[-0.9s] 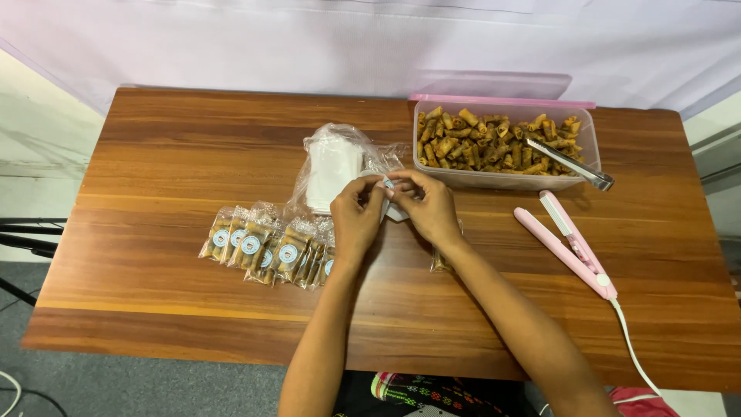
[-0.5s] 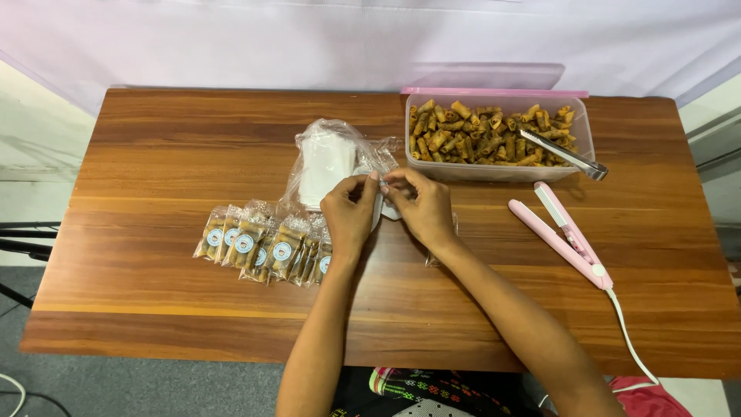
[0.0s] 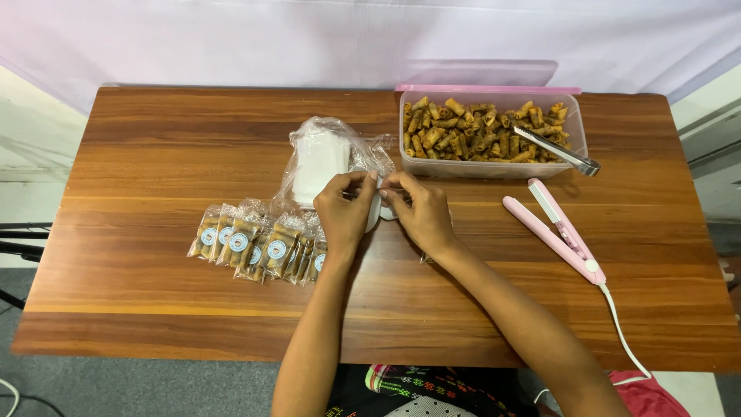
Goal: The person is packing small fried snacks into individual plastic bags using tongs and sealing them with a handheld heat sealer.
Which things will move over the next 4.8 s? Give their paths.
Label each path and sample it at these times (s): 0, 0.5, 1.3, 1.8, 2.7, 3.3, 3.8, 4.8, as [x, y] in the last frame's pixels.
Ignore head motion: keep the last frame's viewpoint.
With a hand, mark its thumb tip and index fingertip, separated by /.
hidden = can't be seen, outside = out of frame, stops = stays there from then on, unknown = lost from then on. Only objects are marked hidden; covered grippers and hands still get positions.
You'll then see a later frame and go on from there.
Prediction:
round blue sticker: [380, 183] [439, 187] [443, 234] [444, 237] [442, 233] [455, 218] [460, 214] [312, 274]
clear bag of fried snacks: [438, 243] [438, 243] [438, 243] [438, 243] [442, 237] [460, 212] [462, 208] [319, 269]
sticker roll with white backing strip: [374, 203] [362, 189] [366, 184] stops
left hand: [376, 174]/[372, 175] [377, 172]/[370, 174] [437, 226]/[431, 229] [434, 231]/[427, 227] [432, 232]/[427, 228] [454, 222]/[446, 210] [452, 222]/[446, 197] [306, 280]/[296, 279]
right hand: [379, 190]/[379, 184] [444, 184]/[448, 178] [447, 234]/[448, 230] [449, 233]/[448, 232] [448, 226]/[455, 199] [464, 209]/[485, 180] [484, 195]/[484, 186] [321, 258]/[322, 247]

